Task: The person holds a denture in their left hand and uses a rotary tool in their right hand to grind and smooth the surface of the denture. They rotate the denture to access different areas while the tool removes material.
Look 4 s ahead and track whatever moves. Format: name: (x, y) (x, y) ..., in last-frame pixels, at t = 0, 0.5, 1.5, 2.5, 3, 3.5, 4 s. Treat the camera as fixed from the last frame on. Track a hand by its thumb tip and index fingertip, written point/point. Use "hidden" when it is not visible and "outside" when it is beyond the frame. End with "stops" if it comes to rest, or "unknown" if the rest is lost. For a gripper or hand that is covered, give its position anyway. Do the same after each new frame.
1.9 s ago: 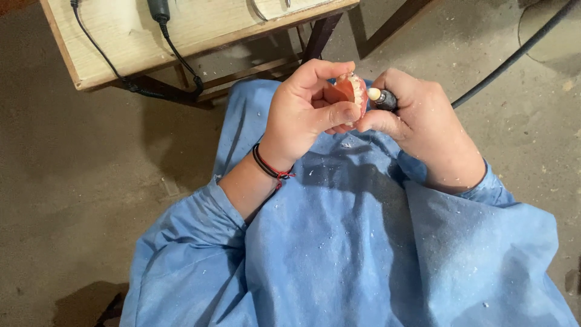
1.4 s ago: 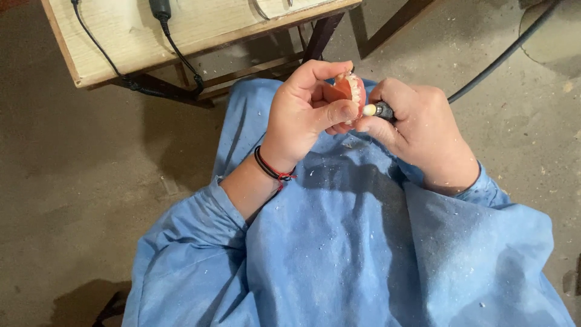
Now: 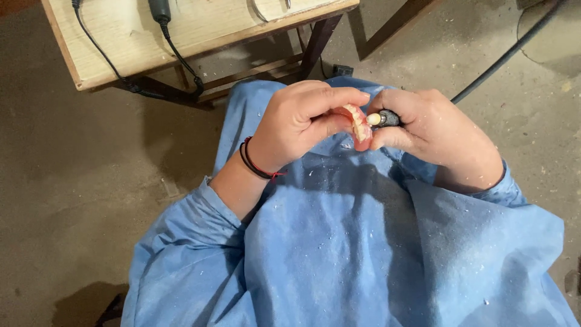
pink denture with white teeth: (358, 125) (352, 119) (352, 129) (353, 133) (356, 120) (354, 110) (353, 115)
left hand: (354, 118)/(363, 99) (348, 113)/(357, 95) (349, 120)/(362, 99) (349, 121)/(362, 106) (350, 113)/(359, 90) (351, 108)/(354, 82) (351, 108)/(357, 89)
right hand: (364, 142)/(367, 122) (360, 139)/(372, 122) (360, 147)/(369, 117) (361, 155)/(373, 125) (361, 146)/(375, 120) (360, 130)/(373, 118) (358, 138)/(376, 114)

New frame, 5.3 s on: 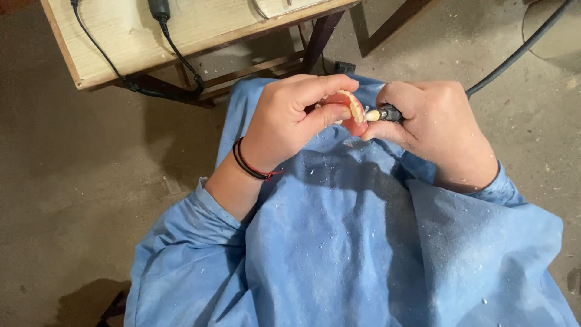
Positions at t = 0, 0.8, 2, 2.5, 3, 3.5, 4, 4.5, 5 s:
pink denture with white teeth: (351, 110) (347, 109) (356, 105) (354, 103) (357, 104) (355, 101) (355, 101) (360, 119) (357, 130)
black corded rotary tool: (389, 114) (386, 115) (393, 110) (392, 113) (392, 106) (390, 106) (390, 113) (388, 115) (410, 123)
left hand: (346, 106)/(355, 90) (343, 107)/(351, 94) (354, 107)/(354, 85) (353, 106)/(350, 84) (355, 107)/(354, 83) (355, 103)/(351, 79) (353, 104)/(352, 79) (353, 104)/(364, 91) (360, 105)/(375, 105)
right hand: (360, 136)/(389, 110) (357, 133)/(391, 112) (359, 128)/(382, 112) (368, 128)/(379, 112) (364, 128)/(381, 106) (363, 126)/(378, 106) (363, 129)/(380, 110) (366, 145)/(370, 122) (364, 135)/(362, 111)

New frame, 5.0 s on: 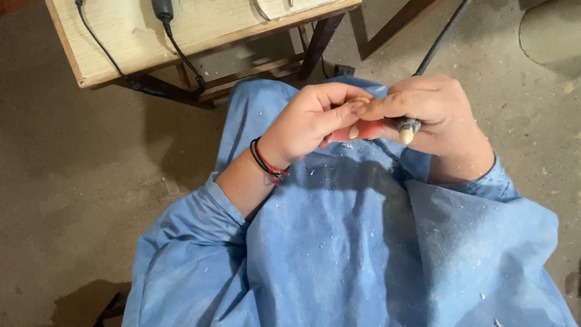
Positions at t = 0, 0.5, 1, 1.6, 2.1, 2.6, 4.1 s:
pink denture with white teeth: (358, 129) (370, 112) (366, 122) (365, 120) (366, 119) (363, 120) (367, 133)
black corded rotary tool: (409, 123) (423, 102) (404, 109) (403, 106) (404, 106) (402, 107) (403, 118)
left hand: (361, 104)/(376, 105) (363, 127)/(363, 107) (358, 133)/(363, 112) (356, 129)/(365, 106) (358, 127)/(367, 105) (357, 128)/(366, 108) (358, 139)/(368, 124)
right hand: (365, 134)/(363, 111) (394, 124)/(389, 89) (388, 133)/(392, 110) (384, 128)/(389, 110) (384, 129)/(391, 110) (383, 129)/(388, 112) (386, 145)/(388, 125)

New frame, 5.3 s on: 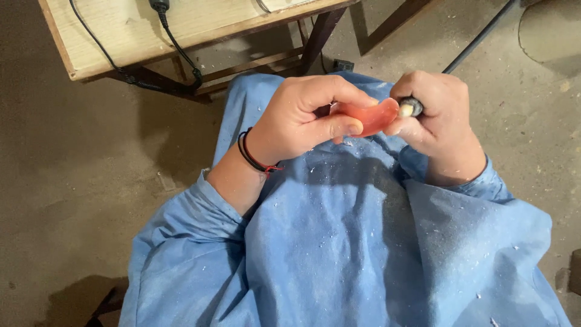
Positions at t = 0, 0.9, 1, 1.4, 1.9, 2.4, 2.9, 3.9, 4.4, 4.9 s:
pink denture with white teeth: (369, 117) (370, 115) (367, 116) (368, 119) (365, 126) (364, 120) (362, 106) (359, 109) (369, 111) (371, 112)
black corded rotary tool: (411, 107) (436, 113) (437, 115) (429, 118) (400, 119) (400, 118) (427, 126) (419, 122) (435, 125) (437, 127)
left hand: (362, 126)/(371, 106) (361, 101)/(371, 92) (361, 96)/(373, 93) (367, 126)/(375, 104) (355, 120)/(367, 109) (354, 115)/(366, 105) (360, 107)/(368, 93) (357, 101)/(363, 93) (371, 134)/(368, 80) (376, 151)/(388, 68)
right hand: (391, 126)/(400, 108) (387, 122)/(396, 93) (385, 126)/(391, 103) (381, 138)/(407, 122) (386, 151)/(387, 121) (387, 140)/(386, 120) (370, 127)/(388, 97) (366, 126)/(376, 88) (380, 121)/(388, 106) (395, 124)/(392, 103)

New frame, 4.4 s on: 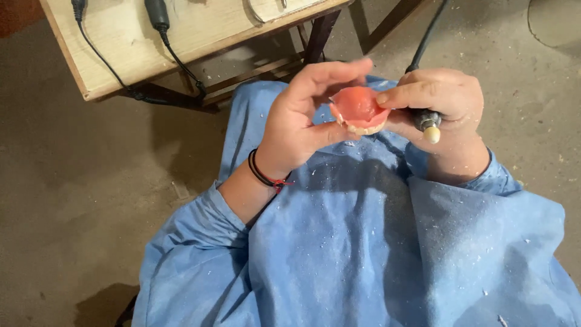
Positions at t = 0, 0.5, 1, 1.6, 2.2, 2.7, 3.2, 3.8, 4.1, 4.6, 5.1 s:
pink denture with white teeth: (360, 109) (361, 110) (341, 112) (345, 120) (343, 120) (345, 119) (346, 117) (344, 114) (343, 114) (330, 95) (338, 94)
black corded rotary tool: (428, 118) (429, 120) (389, 118) (385, 115) (383, 115) (385, 114) (387, 107) (383, 105) (381, 105) (404, 87) (401, 84)
left hand: (361, 131)/(354, 78) (367, 147)/(374, 65) (359, 124)/(341, 94) (350, 122)/(350, 95) (353, 106)/(351, 92) (345, 99)/(351, 91) (356, 100)/(360, 88) (355, 104)/(357, 86) (351, 105)/(358, 87) (344, 125)/(333, 66) (320, 112)/(342, 63)
right hand: (372, 118)/(380, 103) (386, 119)/(383, 100) (361, 143)/(386, 111) (353, 134)/(388, 110) (352, 135)/(390, 112) (352, 133)/(392, 112) (353, 127)/(390, 102) (352, 127)/(387, 101) (350, 126)/(386, 102) (369, 107)/(395, 85) (358, 109)/(400, 79)

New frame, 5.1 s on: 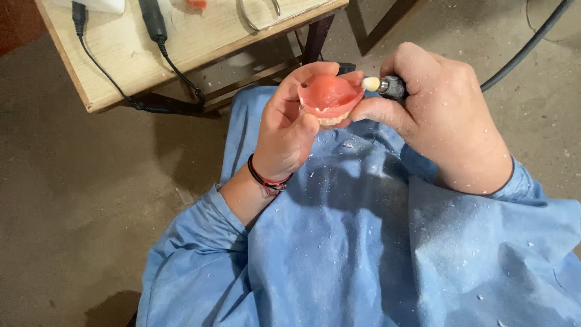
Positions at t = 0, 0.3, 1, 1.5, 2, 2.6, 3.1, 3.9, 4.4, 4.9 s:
pink denture with white teeth: (330, 100) (329, 102) (330, 104) (331, 101) (333, 95) (329, 98) (326, 98) (330, 99) (331, 111) (335, 115)
black corded rotary tool: (392, 87) (391, 90) (390, 98) (387, 99) (382, 101) (377, 104) (377, 106) (376, 107) (379, 113) (377, 118)
left hand: (311, 118)/(333, 69) (308, 119)/(331, 73) (317, 131)/(331, 78) (326, 125)/(332, 75) (339, 117)/(333, 72) (339, 120)/(332, 76) (348, 127)/(321, 74) (348, 125)/(329, 76) (349, 137)/(339, 80) (346, 142)/(340, 81)
right hand: (352, 113)/(392, 82) (350, 114)/(396, 90) (352, 116)/(403, 98) (350, 115)/(412, 102) (351, 108)/(410, 103) (349, 114)/(402, 103) (350, 133)/(379, 98) (352, 134)/(380, 100) (352, 135)/(382, 107) (351, 139)/(378, 114)

